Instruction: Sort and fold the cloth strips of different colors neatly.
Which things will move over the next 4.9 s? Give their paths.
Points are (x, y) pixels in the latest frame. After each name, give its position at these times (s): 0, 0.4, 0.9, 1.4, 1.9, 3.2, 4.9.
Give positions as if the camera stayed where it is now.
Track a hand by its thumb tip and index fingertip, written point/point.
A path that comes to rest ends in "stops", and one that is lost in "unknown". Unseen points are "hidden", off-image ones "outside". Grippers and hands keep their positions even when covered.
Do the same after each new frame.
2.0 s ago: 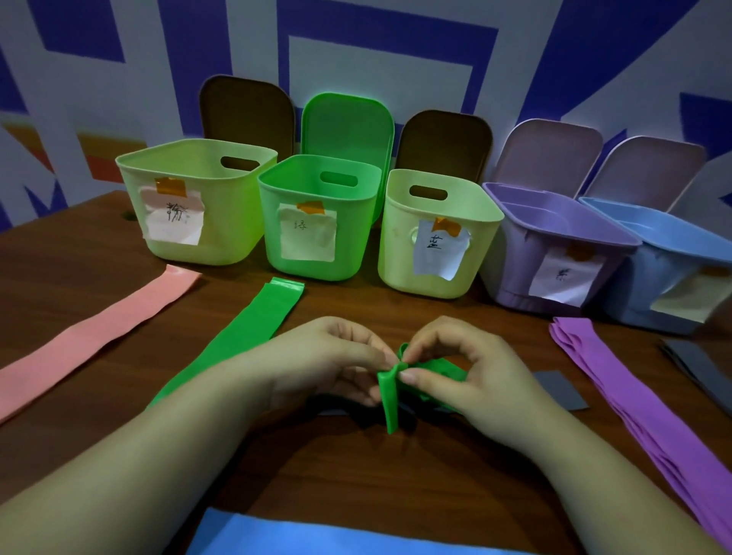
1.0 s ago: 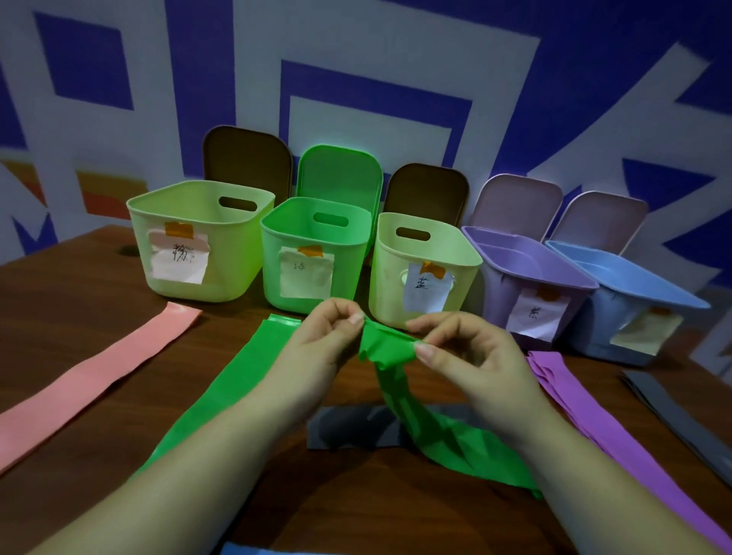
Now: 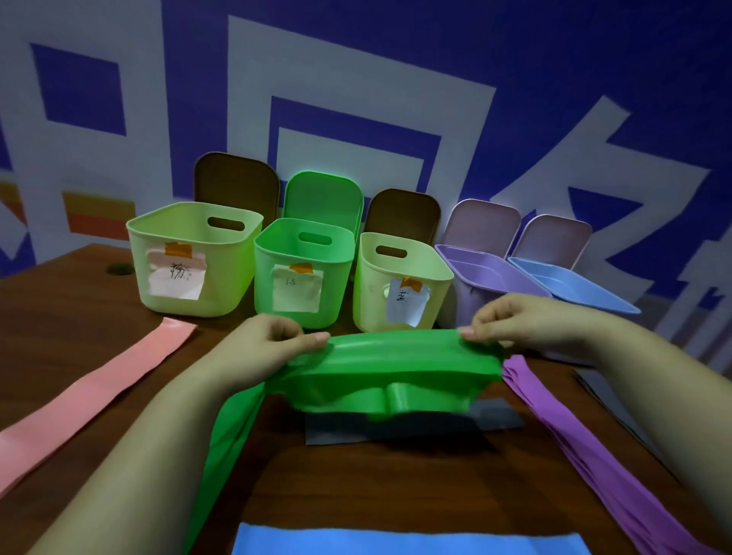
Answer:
green cloth strip: (389, 366) (412, 357) (434, 360) (384, 410) (379, 423) (390, 357) (366, 330)
left hand: (338, 333)/(307, 361) (321, 317)/(314, 333) (325, 308)/(316, 335) (316, 374)/(289, 384) (354, 387)/(353, 376) (389, 272)/(394, 271) (280, 219)/(288, 230)
right hand: (454, 335)/(474, 358) (500, 325)/(494, 340) (524, 346)/(533, 373) (441, 398)/(451, 407) (370, 392)/(381, 392) (403, 272)/(404, 270) (436, 393)/(428, 377)

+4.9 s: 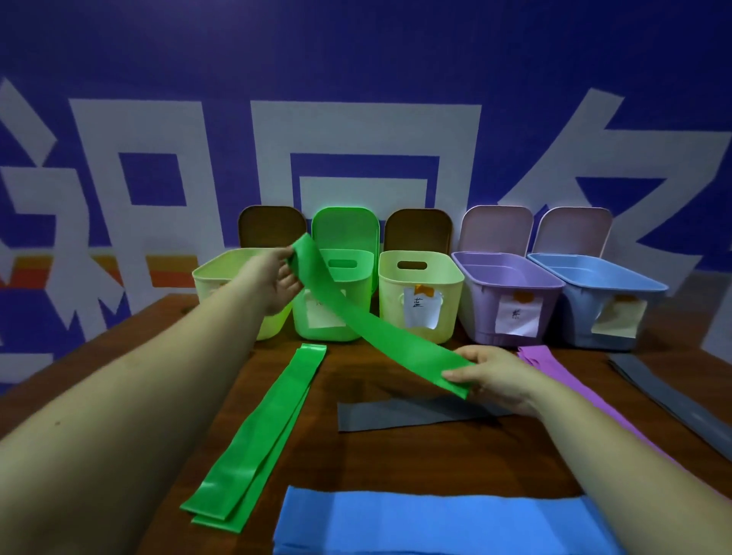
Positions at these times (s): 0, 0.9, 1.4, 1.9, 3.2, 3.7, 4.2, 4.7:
green cloth strip: (375, 331) (388, 368) (287, 413) (245, 411) (275, 419) stops
gray cloth strip: (432, 411) (432, 411) (432, 411) (432, 411) (432, 411) (416, 409) (450, 412) (413, 365)
left hand: (297, 252)/(305, 260) (303, 388)/(305, 381) (187, 466)/(197, 446) (189, 494)/(184, 471) (338, 402)/(337, 380) (357, 404)/(350, 398) (400, 365)/(409, 341) (349, 319)/(353, 300)
right hand: (444, 380)/(436, 367) (492, 374)/(482, 367) (391, 352)/(394, 341) (327, 323)/(326, 316) (438, 387)/(437, 377) (465, 395)/(470, 389) (393, 380)/(391, 360) (453, 418)/(453, 401)

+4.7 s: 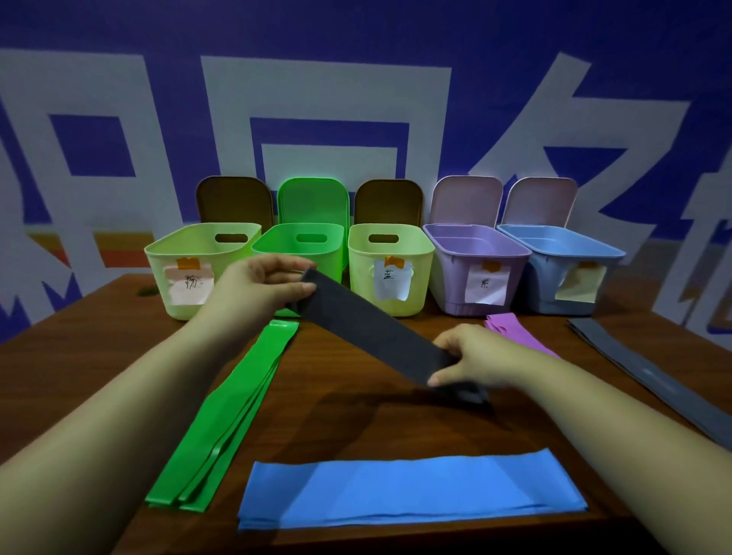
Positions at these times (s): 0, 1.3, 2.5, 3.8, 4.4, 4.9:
gray cloth strip: (383, 335) (387, 376) (459, 352) (661, 385) (672, 389) (645, 376)
left hand: (313, 289)/(316, 269) (280, 366)/(283, 358) (347, 315)/(351, 311) (572, 304)/(587, 304) (581, 317)/(593, 313) (463, 360)/(473, 345)
right hand: (423, 385)/(423, 368) (487, 378)/(482, 373) (575, 379)/(575, 371) outside outside (570, 411)/(576, 385)

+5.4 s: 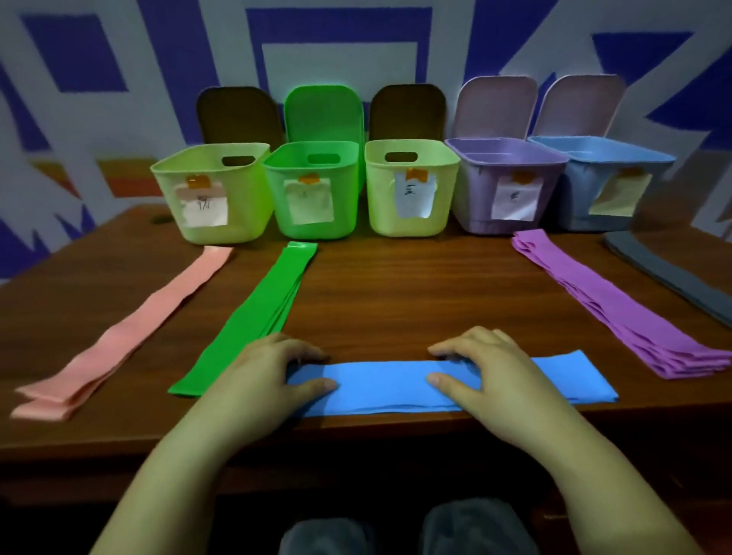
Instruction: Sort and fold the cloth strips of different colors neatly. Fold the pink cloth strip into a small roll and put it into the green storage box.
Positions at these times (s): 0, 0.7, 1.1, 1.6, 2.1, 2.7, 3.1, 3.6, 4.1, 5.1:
stack of blue cloth strips: (429, 386) (414, 381) (409, 375) (414, 367) (408, 314) (425, 315) (425, 328) (435, 303) stops
stack of pink cloth strips: (132, 330) (132, 330) (132, 330) (132, 330) (132, 330) (132, 330) (132, 330) (132, 330) (132, 330) (143, 341)
left hand: (336, 381)/(331, 354) (338, 371)/(318, 364) (320, 327)/(283, 255) (339, 281)/(338, 239) (367, 223)/(372, 179) (407, 256)/(416, 227) (404, 257)/(414, 238) (333, 253)/(333, 250) (200, 263)/(199, 263) (129, 277)/(141, 280)
right hand: (424, 370)/(419, 343) (413, 379)/(384, 348) (357, 325)/(352, 338) (367, 314)/(383, 307) (420, 341)/(410, 317) (438, 318)/(423, 292) (439, 319)/(425, 298) (381, 298)/(373, 280) (230, 264)/(240, 261) (135, 270)/(143, 267)

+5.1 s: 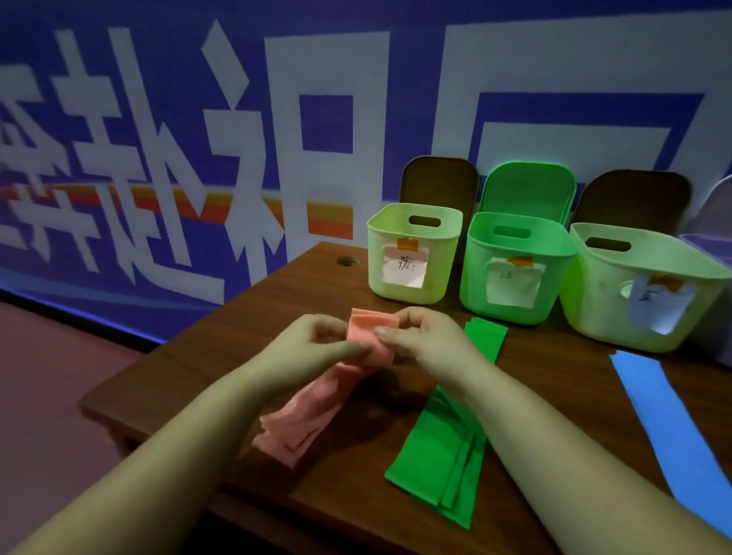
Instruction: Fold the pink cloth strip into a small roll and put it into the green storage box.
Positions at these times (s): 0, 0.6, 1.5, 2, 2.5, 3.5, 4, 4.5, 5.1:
stack of pink cloth strips: (332, 387) outside outside outside outside outside outside outside outside
left hand: (371, 343)/(373, 344) outside outside outside outside outside outside outside outside
right hand: (371, 334)/(376, 331) outside outside outside outside outside outside outside outside

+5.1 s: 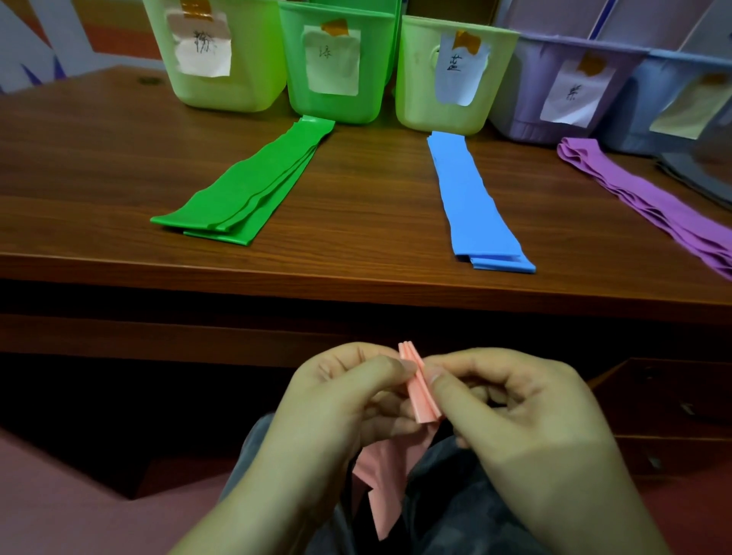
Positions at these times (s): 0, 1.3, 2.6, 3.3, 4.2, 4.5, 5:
stack of pink cloth strips: (408, 429) (407, 455) (459, 346) (398, 270) (392, 253) stops
left hand: (423, 383)/(433, 384) (404, 362)/(427, 381) (490, 385)/(513, 436) (420, 338)/(451, 364) (359, 111)/(357, 136) (390, 129)/(384, 138) (385, 149)/(385, 151)
right hand: (415, 381)/(402, 362) (409, 383)/(414, 379) (498, 76)/(493, 92) (426, 48)/(422, 56) (391, 114)/(392, 119) (385, 125)/(380, 134) (397, 145)/(393, 138)

